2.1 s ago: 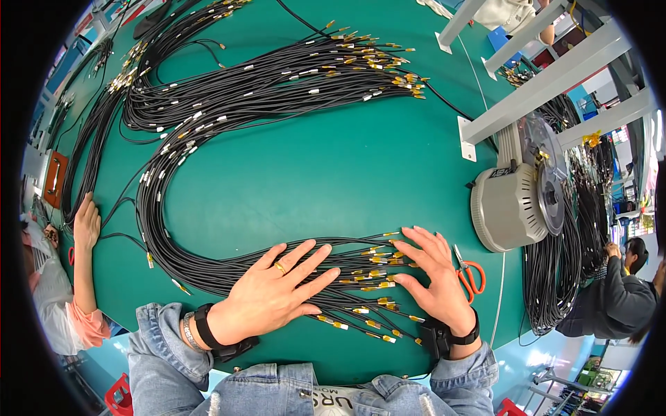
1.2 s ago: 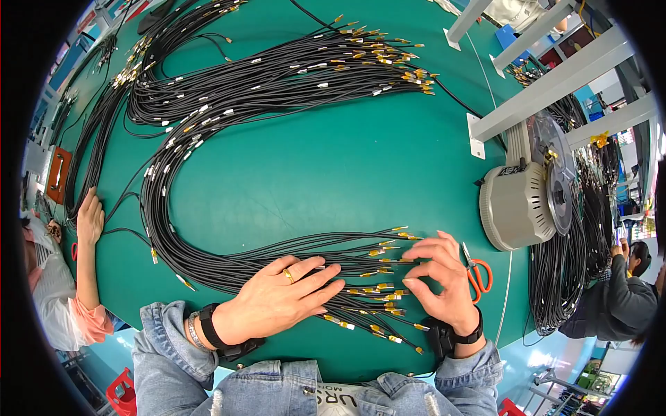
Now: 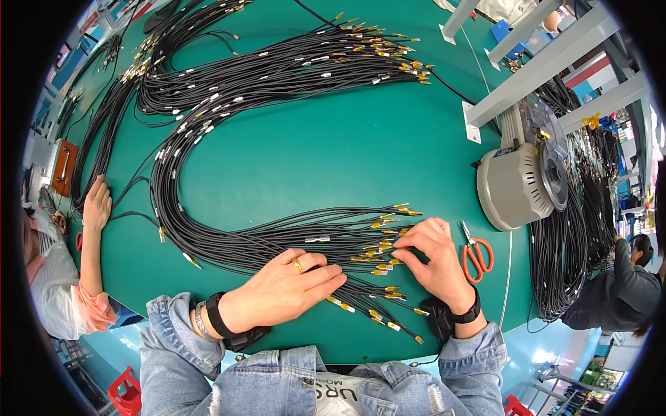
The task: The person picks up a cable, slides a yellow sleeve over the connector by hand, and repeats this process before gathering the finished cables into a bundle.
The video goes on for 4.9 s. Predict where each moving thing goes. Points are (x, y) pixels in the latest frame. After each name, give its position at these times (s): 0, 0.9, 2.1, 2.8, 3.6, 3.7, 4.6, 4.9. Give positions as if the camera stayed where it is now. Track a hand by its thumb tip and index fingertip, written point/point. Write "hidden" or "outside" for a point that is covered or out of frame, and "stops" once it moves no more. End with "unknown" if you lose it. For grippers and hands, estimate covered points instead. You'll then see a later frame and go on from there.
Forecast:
left hand: (318, 294)/(340, 279) (351, 284)/(352, 271) (366, 271)/(355, 268) (369, 270)/(369, 263) (371, 270)/(366, 267) stops
right hand: (397, 256)/(400, 248) (390, 278)/(391, 272) (377, 267)/(381, 265) (393, 258)/(386, 262) unknown

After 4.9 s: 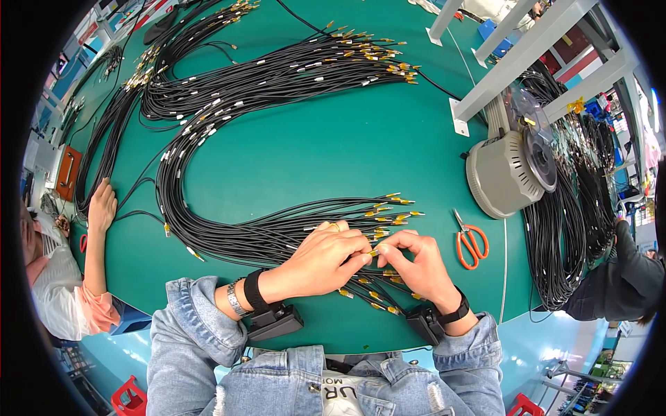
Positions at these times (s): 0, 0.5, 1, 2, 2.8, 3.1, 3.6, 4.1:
single black cable with yellow sleeve: hidden hidden hidden (401, 259) (369, 286) (324, 232) (293, 231) (293, 231)
left hand: (368, 262)/(361, 258) (354, 294)/(367, 270) (357, 274)/(363, 257) (324, 255)/(323, 207) (293, 294)/(303, 241) (224, 225)/(212, 180) (187, 185)/(162, 151) (181, 186)/(161, 154)
right hand: (381, 250)/(380, 255) (413, 233)/(410, 234) (422, 229)/(417, 231) (440, 279)/(443, 273) (442, 306)/(442, 299) (421, 303)/(422, 297) (384, 296)/(380, 256) (364, 306)/(351, 258)

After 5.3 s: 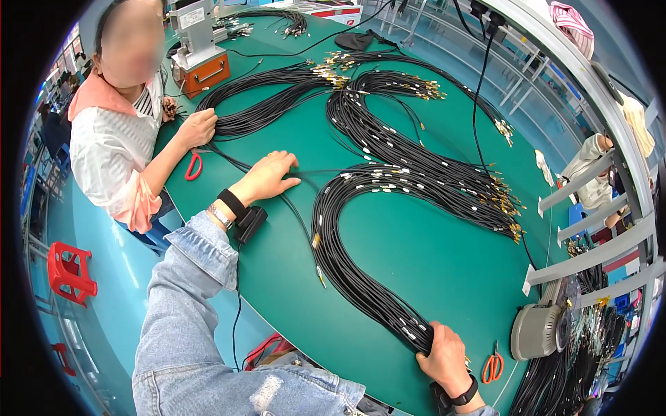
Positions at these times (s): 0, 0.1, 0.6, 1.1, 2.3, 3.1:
bundle of black cables with yellow sleeves: (331, 250) (331, 250) (347, 246) (349, 247) (343, 233) (352, 217)
small bunch of loose black cables: (302, 178) (298, 181) (273, 212) (260, 236) (238, 197) (238, 197)
left hand: (292, 182)/(294, 165) (289, 184)/(285, 172) (249, 224)/(247, 208) (239, 234)/(237, 215) (364, 308)/(408, 286) (390, 262)/(396, 248)
right hand: (423, 354)/(432, 325) (427, 352)/(436, 325) (455, 333)/(462, 312) (465, 328)/(471, 309) (444, 326)/(443, 297) (479, 303)/(487, 286)

